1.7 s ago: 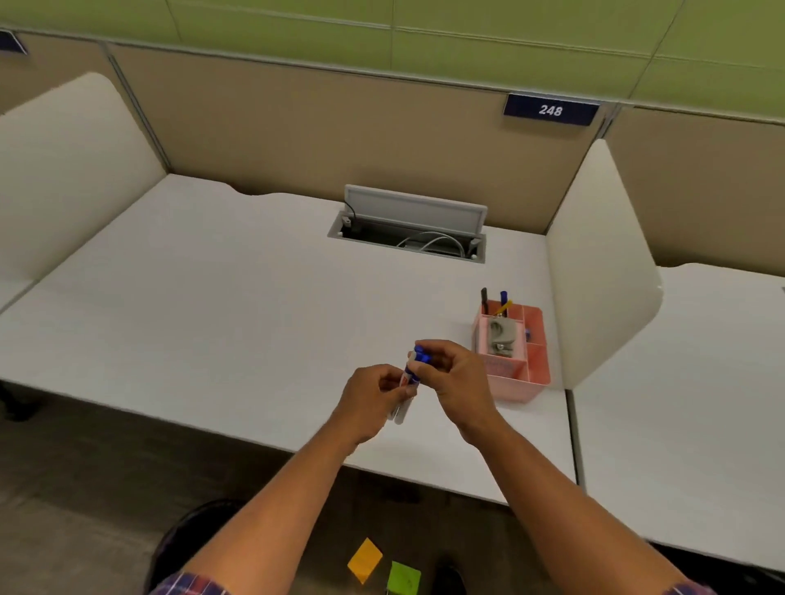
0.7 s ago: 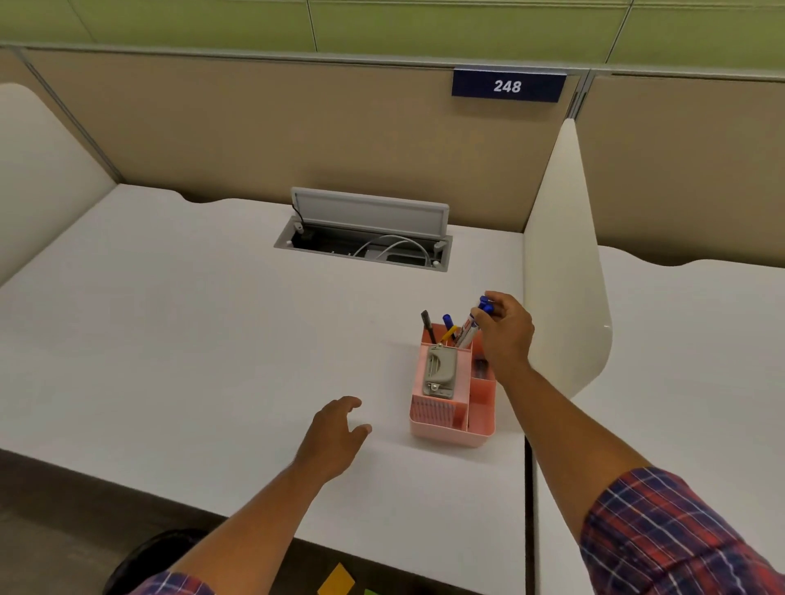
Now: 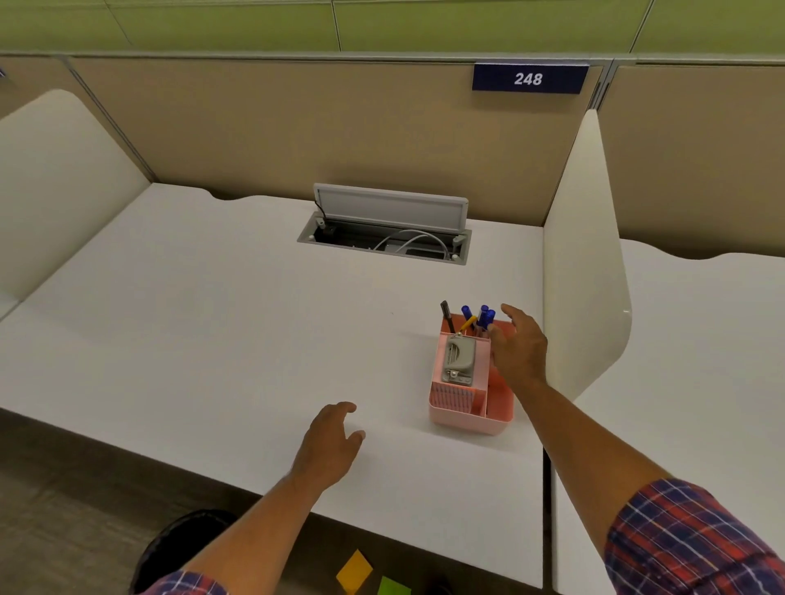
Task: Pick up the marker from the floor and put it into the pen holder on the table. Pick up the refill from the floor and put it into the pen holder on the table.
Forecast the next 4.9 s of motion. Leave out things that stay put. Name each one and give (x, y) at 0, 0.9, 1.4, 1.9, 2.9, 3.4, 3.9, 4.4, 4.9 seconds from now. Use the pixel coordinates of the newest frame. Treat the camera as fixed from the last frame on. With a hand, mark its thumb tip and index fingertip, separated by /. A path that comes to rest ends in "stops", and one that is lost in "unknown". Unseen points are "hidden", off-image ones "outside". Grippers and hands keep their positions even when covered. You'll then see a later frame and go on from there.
left hand: (361, 431)/(354, 406) outside outside outside outside outside outside outside (316, 582)/(331, 570)
right hand: (493, 327)/(503, 308) outside outside outside outside outside outside outside (302, 567)/(295, 562)

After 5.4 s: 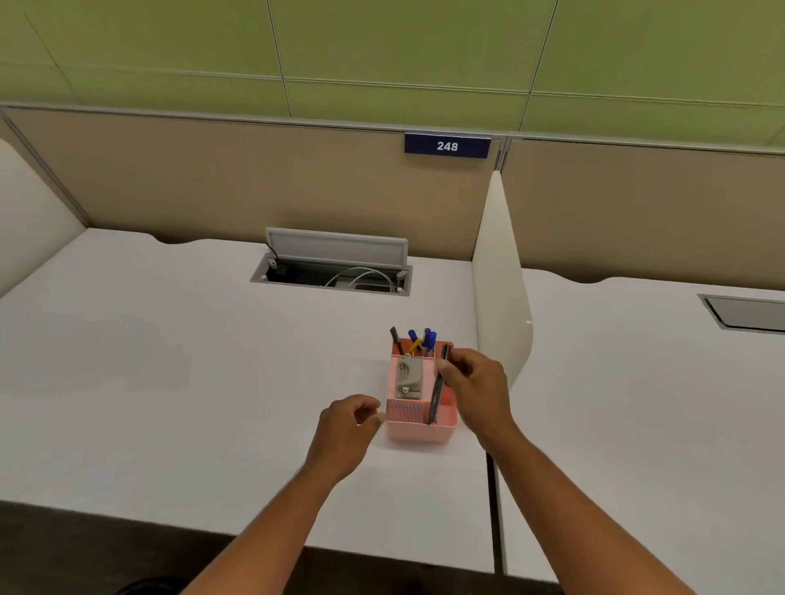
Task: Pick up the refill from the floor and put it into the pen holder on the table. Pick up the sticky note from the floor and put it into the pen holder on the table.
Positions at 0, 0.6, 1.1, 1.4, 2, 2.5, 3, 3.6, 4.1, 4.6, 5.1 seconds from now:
left hand: (381, 415)/(378, 403) (362, 422)/(357, 412) (361, 429)/(355, 417) (347, 440)/(341, 427) (269, 561)/(268, 529) outside outside outside outside outside outside
right hand: (441, 360)/(436, 363) (451, 373)/(450, 376) (449, 378)/(451, 378) (450, 385)/(459, 374) (397, 520)/(417, 486) outside outside outside outside outside outside

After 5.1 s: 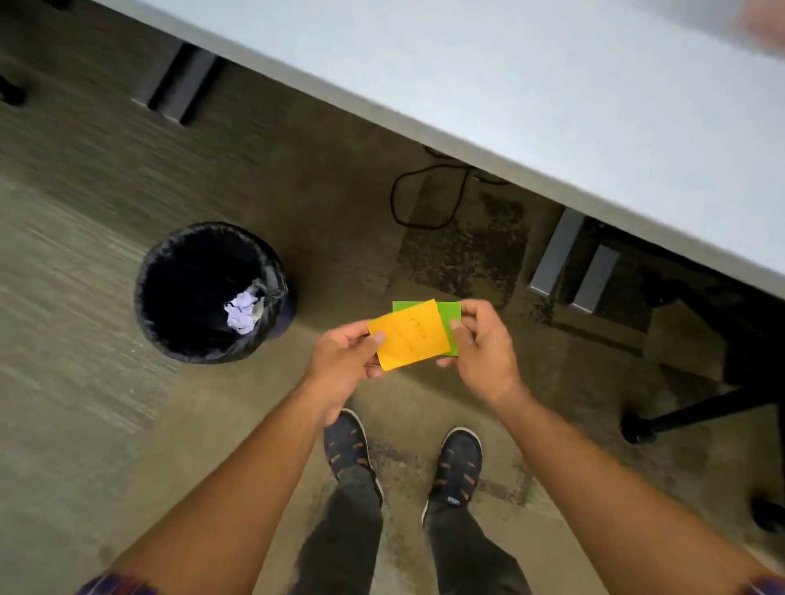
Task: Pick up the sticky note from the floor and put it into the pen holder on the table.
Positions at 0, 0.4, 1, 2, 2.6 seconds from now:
orange sticky note: (408, 335) (427, 290) (517, 226) outside outside
green sticky note: (443, 318) (470, 247) outside hidden outside
left hand: (379, 335)/(389, 327) (380, 276)/(391, 262) (439, 179)/(428, 192) outside outside
right hand: (461, 321)/(451, 315) (507, 276)/(483, 253) (775, 152)/(743, 52) outside outside

